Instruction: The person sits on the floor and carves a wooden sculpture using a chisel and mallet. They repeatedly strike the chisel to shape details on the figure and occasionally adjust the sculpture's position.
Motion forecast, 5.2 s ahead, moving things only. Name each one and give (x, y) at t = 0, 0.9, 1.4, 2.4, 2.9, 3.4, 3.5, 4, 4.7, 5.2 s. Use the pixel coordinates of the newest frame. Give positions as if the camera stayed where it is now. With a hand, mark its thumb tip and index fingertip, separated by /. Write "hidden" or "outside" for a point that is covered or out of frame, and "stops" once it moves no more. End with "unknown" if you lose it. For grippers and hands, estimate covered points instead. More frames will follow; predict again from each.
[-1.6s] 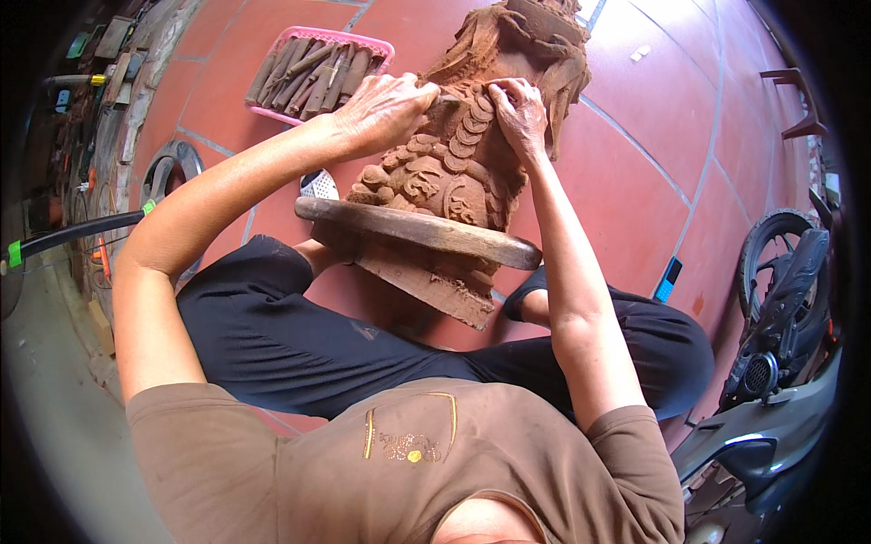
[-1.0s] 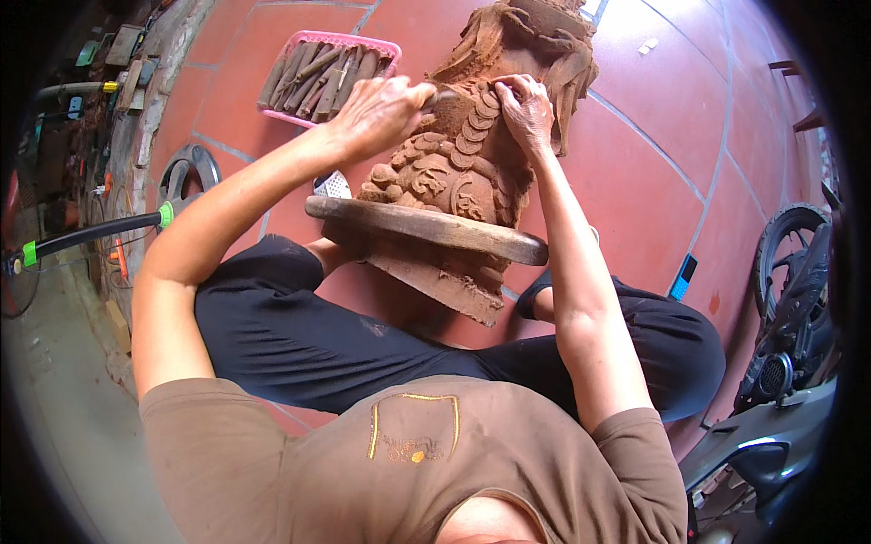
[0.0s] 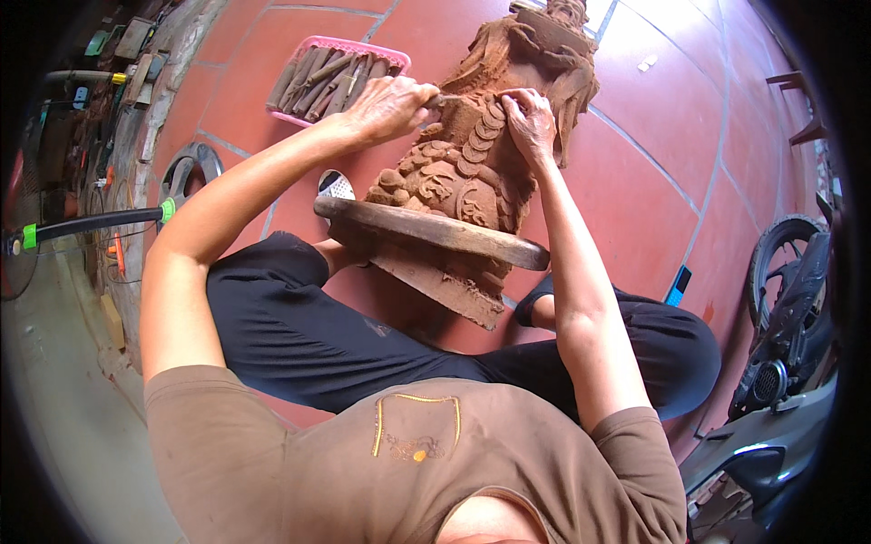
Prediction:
wooden-handled chisel: (437, 101) (418, 99) (421, 94) (443, 119) (444, 132) (440, 137) (442, 117) (450, 103) (462, 120) (470, 111)
left hand: (421, 116)/(431, 99) (417, 114)/(421, 104) (421, 107)/(423, 97) (434, 125)/(431, 120) (431, 137)/(434, 127) (432, 136)/(429, 130) (431, 125)/(436, 115) (431, 118)/(435, 112) (436, 130)/(450, 110) (447, 123)/(450, 109)

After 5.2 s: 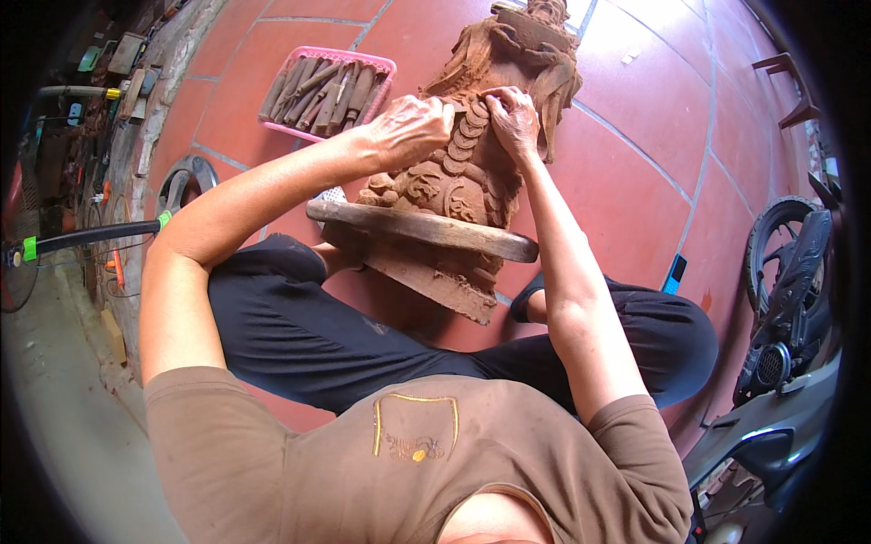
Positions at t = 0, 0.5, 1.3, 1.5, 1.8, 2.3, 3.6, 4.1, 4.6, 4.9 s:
wooden-handled chisel: (453, 112) (444, 111) (431, 148) (443, 111) (430, 148) (425, 134) (425, 110) (412, 117) (405, 128) (400, 108)
left hand: (431, 125)/(433, 111) (421, 120)/(420, 112) (410, 142)/(415, 132) (417, 127)/(430, 108) (403, 143)/(417, 131) (404, 136)/(413, 130) (404, 119)/(417, 104) (399, 127)/(412, 109) (398, 136)/(409, 117) (394, 121)/(402, 106)

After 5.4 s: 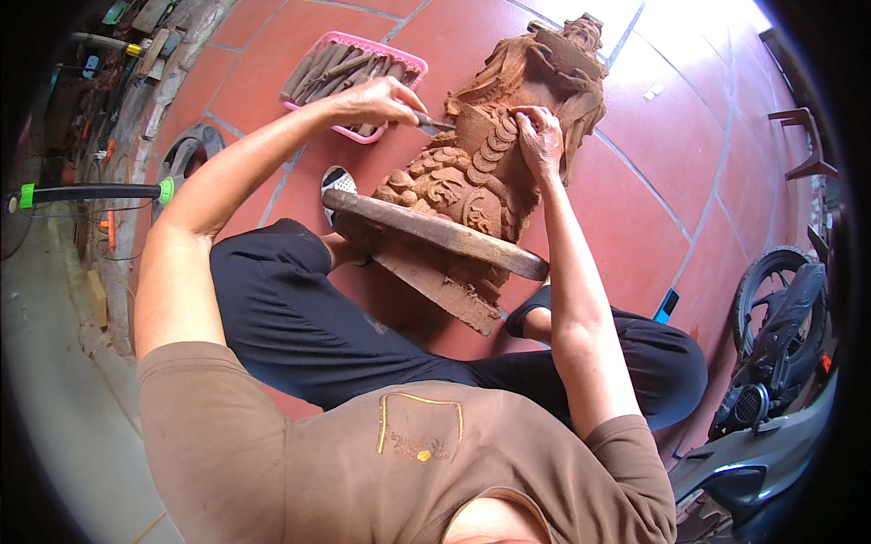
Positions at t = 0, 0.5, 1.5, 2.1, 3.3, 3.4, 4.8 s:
wooden-handled chisel: (425, 121) (438, 93) (446, 91) (467, 100) (439, 98) (440, 98) (453, 87)
left hand: (416, 121)/(421, 115) (438, 86)/(433, 78) (439, 96)/(440, 88) (456, 98)/(454, 93) (456, 108)/(449, 95) (457, 104)/(450, 91) (473, 88)/(456, 90)

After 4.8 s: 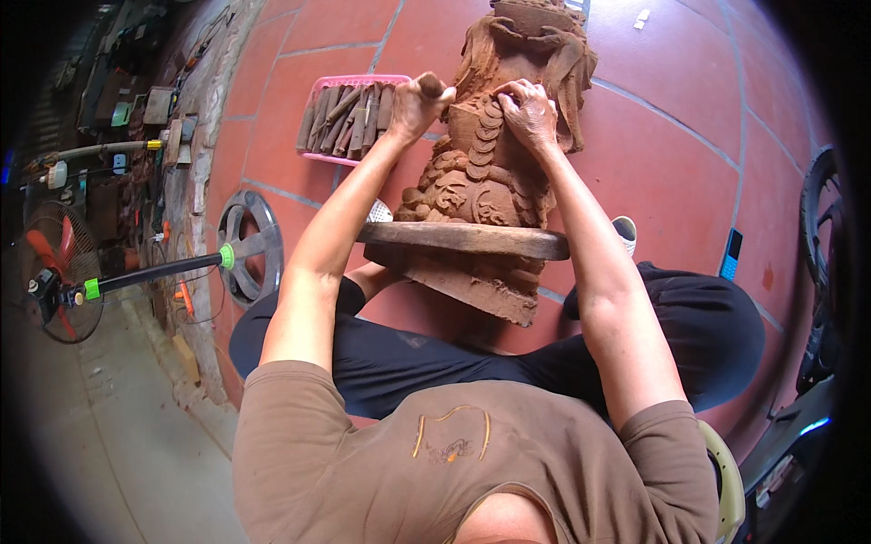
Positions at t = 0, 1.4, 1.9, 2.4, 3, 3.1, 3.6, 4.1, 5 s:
wooden-handled chisel: (435, 94) (454, 60) (463, 83) (475, 90) (455, 75) (466, 77) (519, 64) outside outside
long wooden club mallet: (463, 238) (463, 238) (463, 238) (463, 238) (463, 238) (463, 238) (463, 238) (510, 227) (494, 213)
left hand: (454, 88)/(440, 95) (478, 58)/(470, 54) (478, 84)/(475, 77) (483, 91)/(478, 82) (479, 78)/(454, 71) (486, 80)/(465, 71) (468, 201)/(476, 156) (487, 239)/(506, 204) (453, 244)/(471, 207)
right hand: (500, 96)/(498, 93) (500, 98)/(499, 95) (502, 96)/(501, 94) (511, 98)/(506, 94) (490, 92)/(494, 77) (479, 97)/(479, 67) (507, 65)/(523, 42) unknown

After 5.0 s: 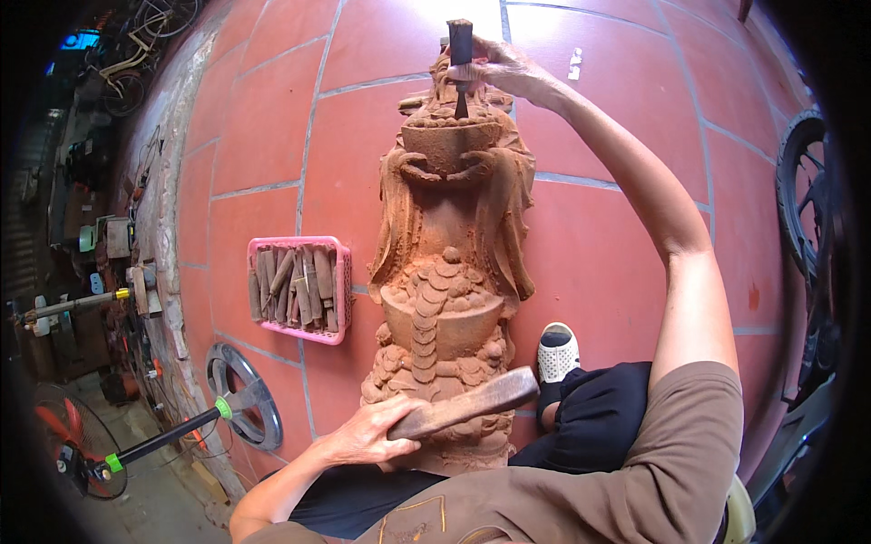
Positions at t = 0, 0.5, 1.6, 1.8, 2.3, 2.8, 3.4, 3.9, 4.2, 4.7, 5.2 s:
wooden-handled chisel: (461, 71) (447, 82) (452, 89) (454, 90) (487, 60) (465, 79) (454, 86) (472, 82) (442, 90) (434, 93) (451, 79)
long wooden club mallet: (446, 413) (349, 210) (388, 109) (389, 113) (374, 134) (375, 127) (394, 117) (372, 120) (360, 118) (353, 131) (332, 146)
left hand: (416, 446)/(424, 403) (357, 245)/(343, 210) (402, 124)/(379, 87) (401, 123)/(373, 82) (387, 138)/(371, 112) (387, 135)/(372, 110) (411, 124)/(382, 85) (396, 129)/(367, 88) (387, 124)/(361, 86) (382, 134)/(353, 93) (365, 146)/(339, 112)
right hand: (447, 71)/(444, 51) (434, 93)/(437, 72) (438, 101)/(452, 84) (439, 104)/(450, 84) (463, 65)/(474, 60) (453, 83)/(453, 62) (439, 103)/(450, 85) (458, 90)/(464, 80) (431, 102)/(443, 86) (422, 109)/(432, 87) (436, 93)/(450, 80)

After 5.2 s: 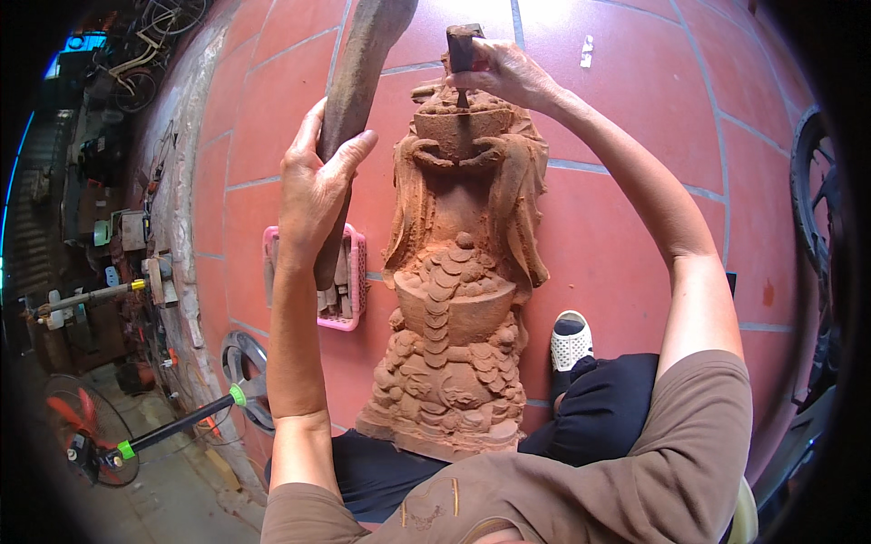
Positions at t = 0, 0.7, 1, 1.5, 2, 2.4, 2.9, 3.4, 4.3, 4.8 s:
wooden-handled chisel: (461, 68) (440, 82) (448, 79) (427, 84) (427, 84) (439, 71) (423, 84) (443, 60) (402, 89) (501, 72)
long wooden club mallet: (343, 132) (356, 127) (339, 135) (336, 132) (345, 136) (317, 138) (324, 130) (316, 145) (317, 146) (317, 205)
left hand: (377, 133)/(351, 101) (394, 133)/(354, 92) (371, 134)/(341, 98) (371, 128)/(339, 92) (376, 142)/(338, 100) (349, 133)/(318, 102) (357, 128)/(320, 95) (345, 141)/(316, 109) (341, 146)/(310, 116) (334, 214)/(321, 184)
right hand: (447, 81)/(461, 69) (431, 98)/(440, 77) (436, 94)/(449, 76) (417, 97)/(427, 76) (416, 100)/(427, 79) (425, 84)/(438, 69) (408, 96)/(422, 76) (425, 71)/(442, 61) (394, 102)/(403, 88) (479, 78)/(490, 67)

